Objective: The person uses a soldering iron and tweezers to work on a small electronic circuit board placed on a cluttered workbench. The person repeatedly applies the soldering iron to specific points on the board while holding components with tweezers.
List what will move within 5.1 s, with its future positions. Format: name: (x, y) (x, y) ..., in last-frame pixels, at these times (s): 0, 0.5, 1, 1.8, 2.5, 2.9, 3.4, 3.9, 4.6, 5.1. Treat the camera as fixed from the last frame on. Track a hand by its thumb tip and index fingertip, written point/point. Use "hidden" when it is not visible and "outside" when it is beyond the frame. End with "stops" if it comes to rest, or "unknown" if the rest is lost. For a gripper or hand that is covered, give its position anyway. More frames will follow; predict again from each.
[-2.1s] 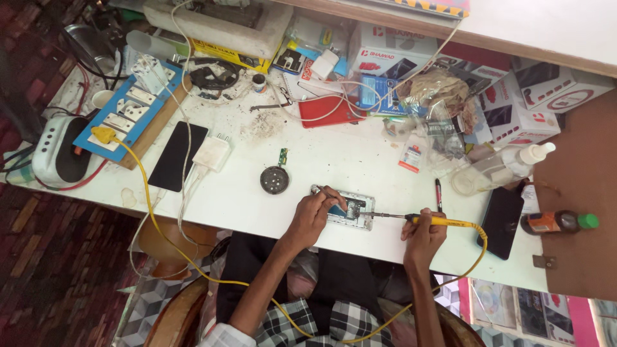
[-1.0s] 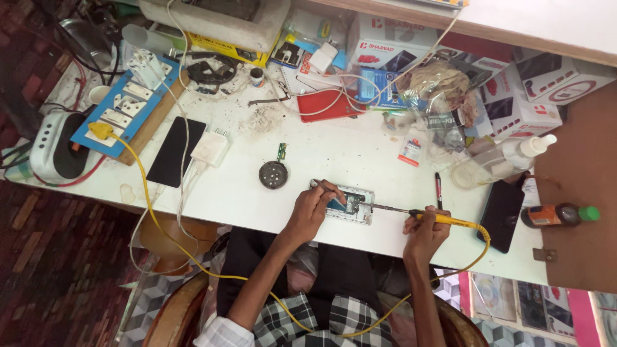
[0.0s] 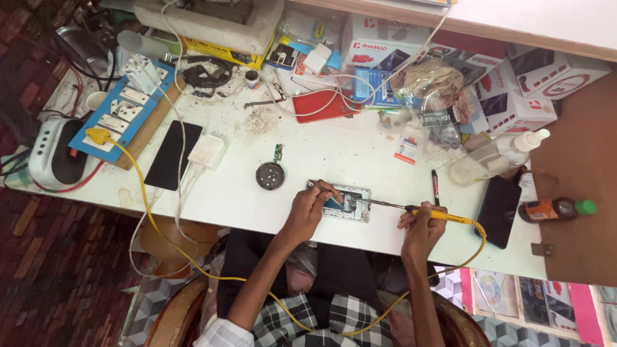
metal tweezers: (328, 195) (329, 194) (328, 193) (328, 194) (326, 193) (327, 194) (328, 193) (285, 189) (330, 192) (329, 188)
left hand: (328, 192)/(335, 194) (328, 192)/(335, 195) (329, 193)/(336, 197) (329, 194)/(336, 199) (328, 192)/(335, 198) (329, 194)/(336, 199) (329, 193)/(337, 199) (267, 184)/(272, 186) (331, 190)/(340, 195) (329, 189)/(340, 196)

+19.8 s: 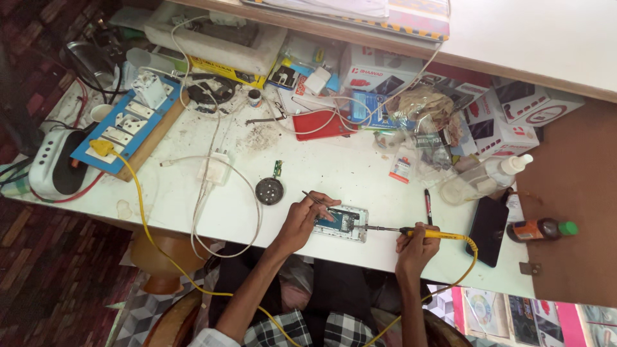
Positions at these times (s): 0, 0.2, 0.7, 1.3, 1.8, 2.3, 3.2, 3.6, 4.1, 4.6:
left hand: (321, 203)/(330, 203) (323, 205)/(331, 206) (329, 204)/(337, 205) (325, 204)/(335, 205) (323, 203)/(335, 204) (326, 209)/(333, 210) (329, 211)/(335, 216) (327, 210)/(328, 210) (331, 209)/(335, 215) (332, 210)/(335, 216)

